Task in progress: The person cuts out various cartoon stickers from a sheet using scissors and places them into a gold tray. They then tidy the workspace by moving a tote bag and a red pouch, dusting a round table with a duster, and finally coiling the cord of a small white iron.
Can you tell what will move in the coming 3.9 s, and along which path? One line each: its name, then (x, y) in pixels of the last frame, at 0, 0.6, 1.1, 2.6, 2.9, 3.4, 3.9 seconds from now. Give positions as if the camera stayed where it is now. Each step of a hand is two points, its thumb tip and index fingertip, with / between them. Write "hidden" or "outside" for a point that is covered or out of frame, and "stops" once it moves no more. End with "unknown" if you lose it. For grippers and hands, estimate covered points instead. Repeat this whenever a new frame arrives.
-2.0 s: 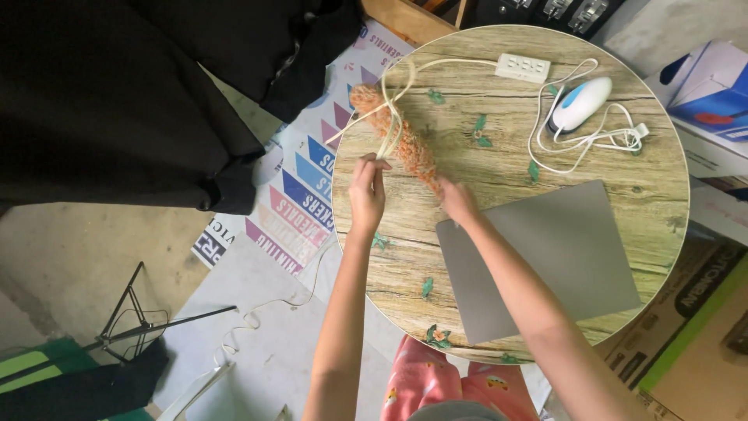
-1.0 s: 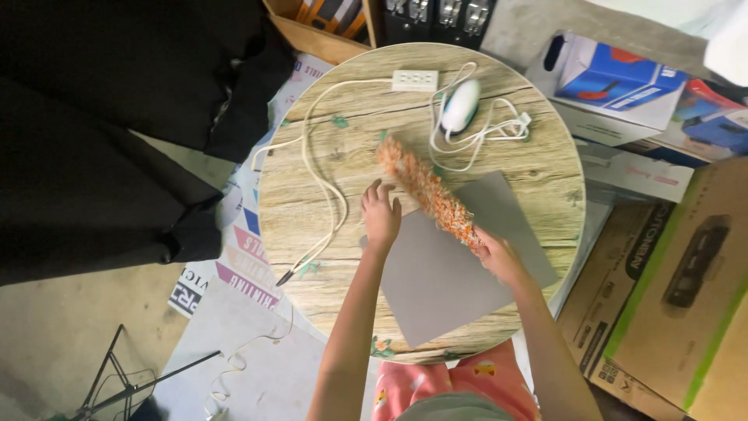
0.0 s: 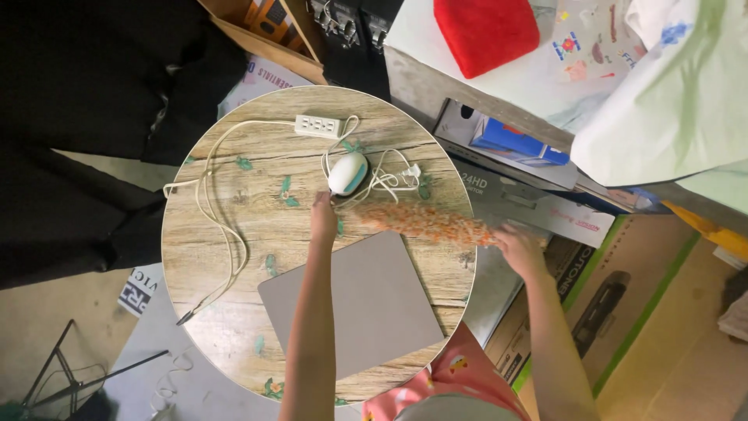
orange fluffy duster: (427, 225) (432, 158) (402, 134) (376, 116) (401, 126) (424, 145) (590, 241)
small white and blue iron with cord: (347, 173) (345, 181) (347, 201) (347, 201) (347, 201) (375, 183) (387, 193)
white power strip with cord: (317, 126) (317, 126) (317, 126) (344, 154) (339, 141) (354, 119) (354, 119)
left hand: (326, 205)/(334, 200) (323, 217)/(332, 212) (305, 175)/(309, 175) (347, 168)/(345, 140) (340, 156)/(333, 128) (378, 170)/(378, 158) (536, 265)/(533, 248)
right hand: (495, 239)/(487, 234) (490, 213)/(481, 206) (458, 189)/(459, 175) (435, 174)/(431, 157) (451, 186)/(447, 165) (461, 217)/(467, 197) (553, 310)/(578, 291)

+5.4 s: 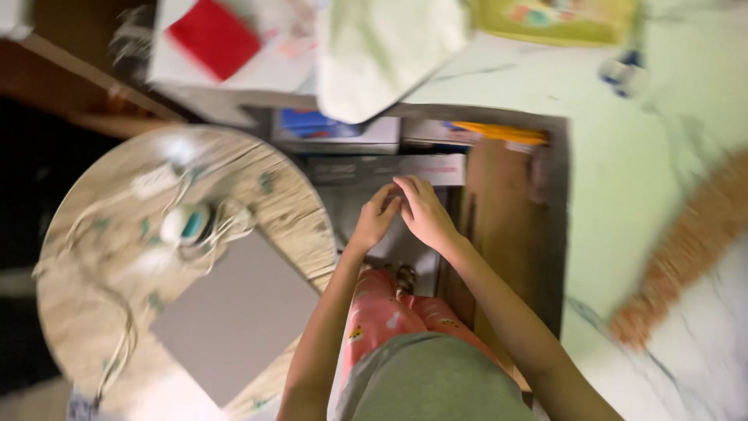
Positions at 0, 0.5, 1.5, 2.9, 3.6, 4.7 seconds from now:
small white and blue iron with cord: (186, 225) (186, 225) (173, 294) (178, 284) (190, 277) (209, 267)
left hand: (398, 200)/(397, 184) (259, 265)/(258, 258) (212, 306)/(188, 311) (259, 298)/(252, 302) (292, 319)/(288, 314) (284, 298)/(286, 289)
right hand: (404, 203)/(397, 176) (270, 246)/(264, 243) (259, 240)/(259, 235) (279, 275)/(271, 273) (267, 244)/(264, 239) (294, 264)/(295, 270)

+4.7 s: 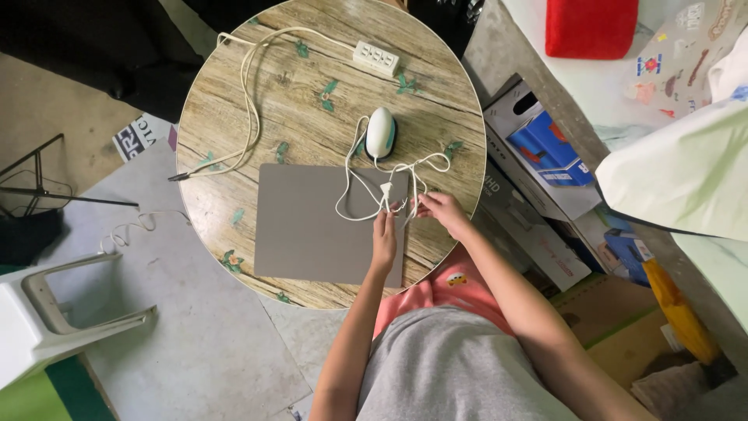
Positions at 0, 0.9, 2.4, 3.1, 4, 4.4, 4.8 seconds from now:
small white and blue iron with cord: (380, 132) (388, 136) (381, 140) (371, 133) (356, 159) (348, 148) (352, 148)
left hand: (389, 213)/(396, 207) (411, 202)/(413, 201) (412, 179)/(403, 174) (260, 143)/(269, 142) (325, 109)/(328, 105) (342, 123)/(340, 115) (353, 134)/(348, 122)
right hand: (422, 196)/(414, 200) (443, 152)/(439, 145) (424, 115)/(419, 121) (384, 133)/(391, 151) (366, 65)/(365, 58) (364, 73)/(360, 69) (370, 82)/(364, 77)

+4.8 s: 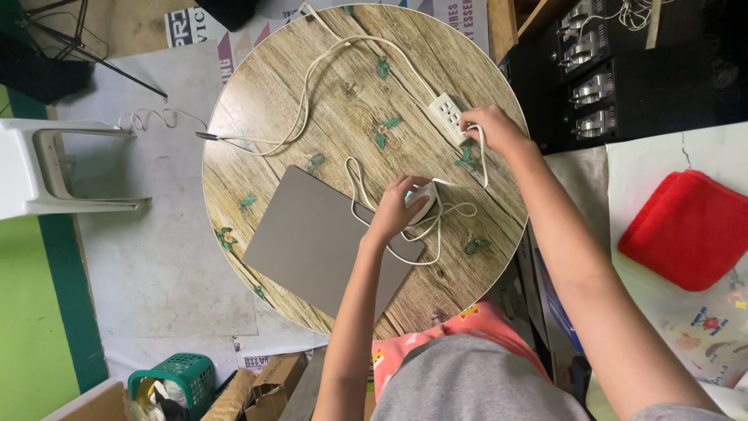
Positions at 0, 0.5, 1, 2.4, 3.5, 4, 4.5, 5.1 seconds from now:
small white and blue iron with cord: (418, 201) (418, 199) (421, 196) (417, 211) (473, 207) (483, 226) (489, 231) (497, 234)
left hand: (428, 198)/(429, 182) (425, 210)/(413, 188) (427, 209)/(415, 188) (415, 234)/(402, 206) (422, 249)/(426, 243) (439, 245)/(439, 230) (461, 247)/(463, 228) (472, 256)/(475, 237)
right hand: (465, 135)/(461, 127) (464, 130)/(459, 132) (464, 131)/(463, 125) (412, 230)/(414, 226) (476, 204)/(474, 185) (493, 236)/(484, 215) (497, 238)/(497, 231) (503, 237)/(508, 229)

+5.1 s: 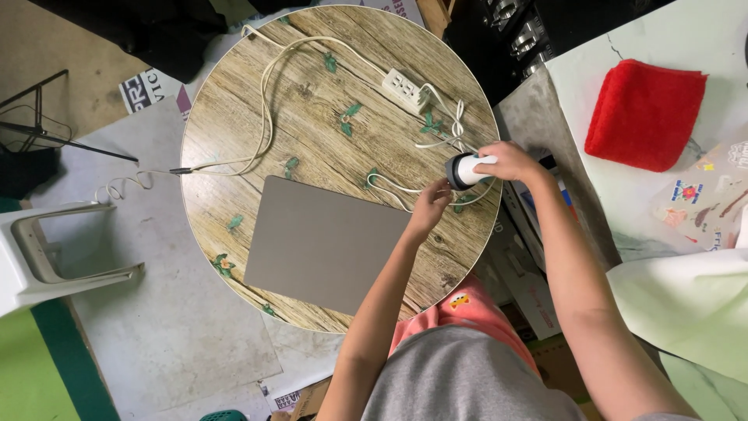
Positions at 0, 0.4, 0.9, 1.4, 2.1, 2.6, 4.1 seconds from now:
small white and blue iron with cord: (470, 171) (470, 170) (473, 171) (469, 173) (452, 178) (450, 174) (407, 141)
left hand: (450, 196)/(449, 178) (449, 196)/(448, 180) (451, 199)/(452, 182) (448, 198)/(447, 185) (441, 197)/(435, 186) (422, 194)/(422, 185) (392, 171)/(391, 164)
right hand: (475, 171)/(480, 165) (474, 173)/(480, 167) (478, 174)/(481, 167) (472, 177)/(478, 171) (445, 161)/(453, 168) (424, 134)/(442, 157) (409, 144)/(400, 115)

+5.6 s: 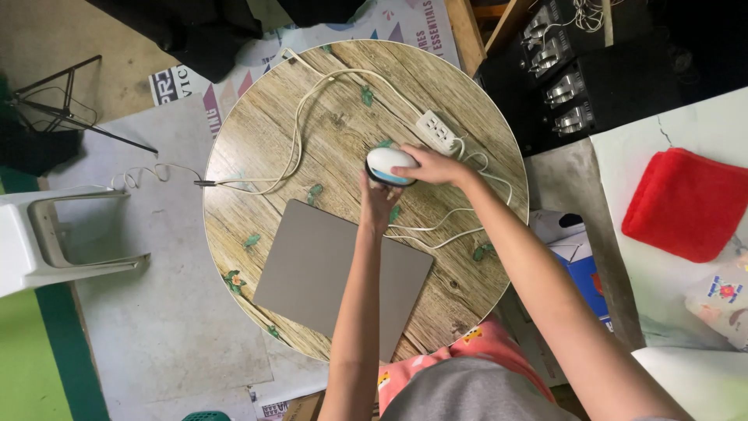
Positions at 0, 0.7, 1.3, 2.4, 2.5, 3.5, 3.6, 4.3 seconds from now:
small white and blue iron with cord: (390, 166) (478, 220) (512, 196) (506, 167) (500, 165) (496, 169) (502, 167) (492, 186)
left hand: (355, 171)/(372, 165) (467, 220)/(447, 206) (501, 230)/(486, 197) (458, 202)/(459, 191) (469, 208)/(467, 196) (456, 200)/(462, 198) (462, 202)/(466, 194) (411, 183)/(411, 181)
right hand: (391, 174)/(395, 156) (471, 249)/(492, 195) (511, 221)/(506, 192) (497, 184)/(512, 163) (493, 181)/(507, 163) (490, 188)/(496, 167) (496, 186)/(502, 167) (499, 202)/(495, 175)

